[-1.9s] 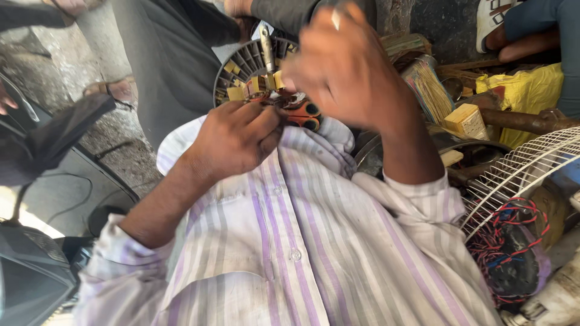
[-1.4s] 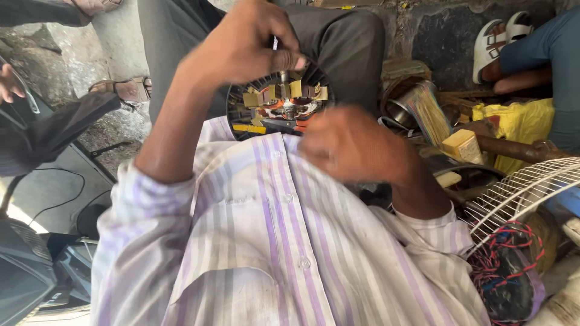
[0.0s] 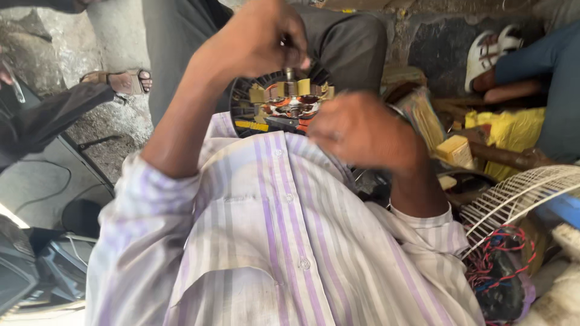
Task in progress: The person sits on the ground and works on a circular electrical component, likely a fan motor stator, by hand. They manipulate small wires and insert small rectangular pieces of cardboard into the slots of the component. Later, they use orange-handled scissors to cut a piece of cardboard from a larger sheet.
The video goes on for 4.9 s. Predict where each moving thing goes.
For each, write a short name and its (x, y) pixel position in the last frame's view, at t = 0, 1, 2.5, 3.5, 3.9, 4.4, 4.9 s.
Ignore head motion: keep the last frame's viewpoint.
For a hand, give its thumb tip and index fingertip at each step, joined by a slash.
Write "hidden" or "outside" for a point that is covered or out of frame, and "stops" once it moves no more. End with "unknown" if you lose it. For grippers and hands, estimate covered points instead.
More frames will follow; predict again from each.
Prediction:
fan motor stator with metal shaft and yellow inserts: (291, 92) (332, 83) (332, 83) (332, 83) (291, 96) (303, 92) (303, 92)
left hand: (306, 61)/(307, 54) (294, 78)/(286, 76) (317, 86)/(310, 77) (303, 130)/(299, 134) (307, 71)/(309, 57) (297, 54)/(291, 55) (341, 50)/(325, 46)
right hand: (318, 138)/(322, 129) (358, 59)/(361, 54) (355, 37)/(357, 32) (312, 84)/(320, 76) (321, 110)/(335, 107) (361, 89)/(365, 86) (385, 45)/(387, 47)

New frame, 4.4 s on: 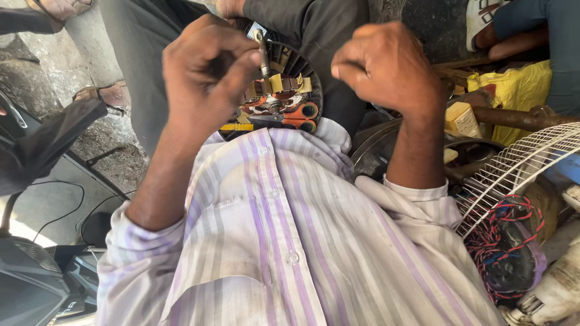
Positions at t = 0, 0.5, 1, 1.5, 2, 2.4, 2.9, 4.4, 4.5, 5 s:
fan motor stator with metal shaft and yellow inserts: (272, 89) (272, 89) (267, 88) (277, 83) (277, 83) (258, 92) (259, 96) (259, 96) (254, 87) (276, 98)
left hand: (257, 49)/(250, 51) (306, 36)/(289, 35) (269, 70)/(268, 60) (278, 95)/(264, 94) (264, 132)/(254, 134) (273, 66)/(261, 52) (274, 72)/(259, 72) (287, 68)/(266, 56) (267, 70)/(270, 59) (272, 93)/(261, 89)
right hand: (337, 74)/(341, 69) (356, 23)/(358, 25) (303, 116)/(308, 112) (276, 41)/(277, 33) (286, 110)/(298, 105) (299, 85)/(302, 83) (288, 44)/(290, 37) (312, 44)/(312, 39) (299, 93)/(311, 88) (293, 54)/(293, 47)

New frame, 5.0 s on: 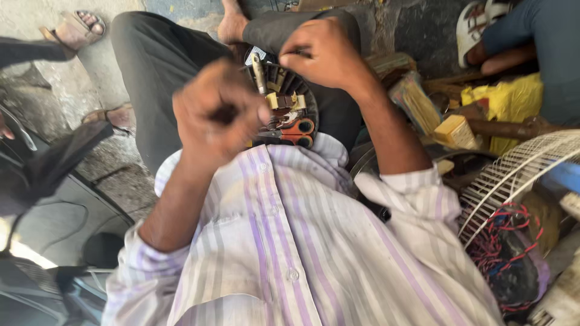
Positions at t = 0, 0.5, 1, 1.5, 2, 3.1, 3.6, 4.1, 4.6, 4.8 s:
fan motor stator with metal shaft and yellow inserts: (276, 103) (276, 103) (265, 98) (267, 96) (267, 96) (268, 104) (265, 96) stops
left hand: (272, 99)/(261, 94) (263, 133)/(253, 135) (277, 80)/(277, 79) (302, 66)/(286, 59) (271, 97)/(265, 97) (271, 78)/(274, 73) (292, 52)/(277, 48) (255, 95)/(249, 95) (268, 69)/(261, 60) (273, 68)/(268, 61)
right hand: (293, 59)/(293, 52) (281, 106)/(291, 98) (296, 150)/(305, 143) (306, 50)/(312, 48) (275, 43)/(274, 34) (286, 152)/(288, 146) (292, 56)/(300, 48) (328, 81)/(330, 74) (315, 86)/(320, 83) (296, 147)/(297, 142)

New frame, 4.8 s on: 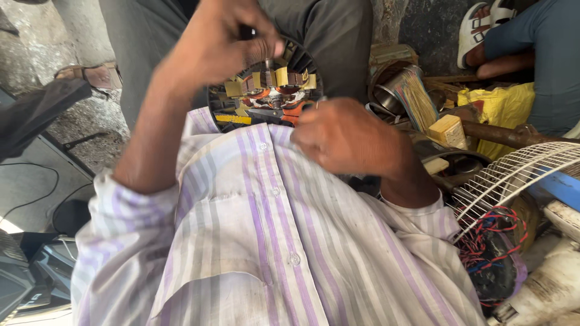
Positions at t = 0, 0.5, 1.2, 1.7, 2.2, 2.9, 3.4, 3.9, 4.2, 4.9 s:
fan motor stator with metal shaft and yellow inserts: (270, 82) (285, 78) (285, 78) (285, 78) (285, 78) (285, 78) (285, 78) (276, 92) (276, 76) (285, 94)
left hand: (287, 53)/(282, 45) (311, 42)/(290, 34) (313, 44)/(298, 35) (301, 70)/(286, 69) (281, 122)/(273, 124) (282, 105)/(281, 99) (298, 89)/(296, 84) (280, 116)/(270, 68) (282, 101)/(261, 38) (268, 119)/(270, 81)
right hand: (303, 139)/(304, 134) (314, 1)/(315, 4) (320, 35)/(324, 34) (302, 32)/(299, 25) (295, 78)/(301, 71) (296, 30)/(295, 24) (310, 139)/(304, 137) (319, 19)/(323, 20) (333, 4)/(322, 6) (309, 62)/(284, 55)

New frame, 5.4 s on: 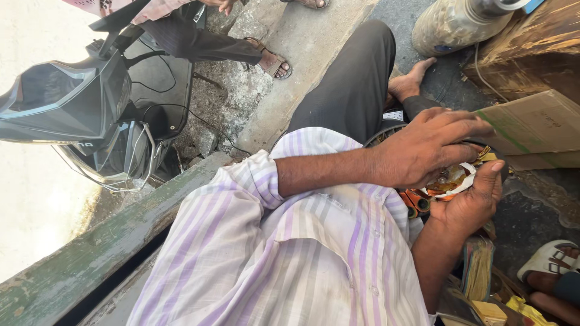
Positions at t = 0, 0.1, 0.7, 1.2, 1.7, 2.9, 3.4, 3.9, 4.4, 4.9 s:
fan motor stator with metal shaft and yellow inserts: (450, 163) (449, 165) (433, 172) (433, 175) (463, 172) (466, 166) (538, 183) (538, 183) (538, 183) (487, 176)
left hand: (455, 170)/(481, 154) (452, 177)/(483, 158) (419, 180)/(456, 135) (416, 186)/(441, 173) (439, 182)/(473, 168) (474, 164)/(473, 152) (515, 162)/(502, 156) (442, 186)/(447, 185) (457, 197)/(462, 190) (493, 175)/(499, 169)
right hand: (504, 168)/(480, 146) (505, 171)/(483, 146) (439, 186)/(455, 169) (463, 194)/(449, 177) (479, 191)/(470, 184) (478, 196)/(482, 193) (521, 153)/(531, 153) (470, 171)/(480, 168) (486, 182)/(487, 181) (477, 199)/(483, 196)

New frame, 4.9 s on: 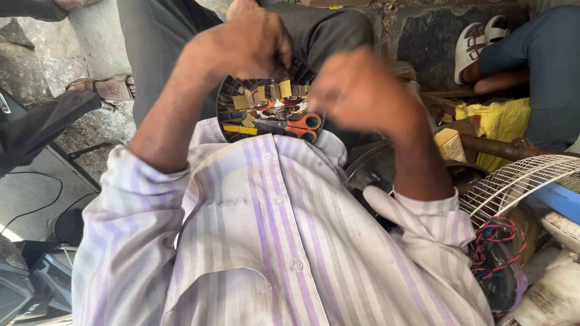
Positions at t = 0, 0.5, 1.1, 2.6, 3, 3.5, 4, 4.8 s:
left hand: (299, 68)/(296, 59) (297, 56)/(288, 53) (273, 98)/(262, 99) (286, 66)/(274, 52) (268, 117)/(260, 118) (278, 106)/(267, 106) (293, 112)/(296, 90) (279, 114)/(269, 109)
right hand: (307, 102)/(308, 95) (304, 18)/(319, 15) (282, 53)/(283, 44) (308, 79)/(315, 72) (269, 66)/(270, 58) (293, 134)/(300, 126) (307, 100)/(312, 91) (283, 45)/(283, 46)

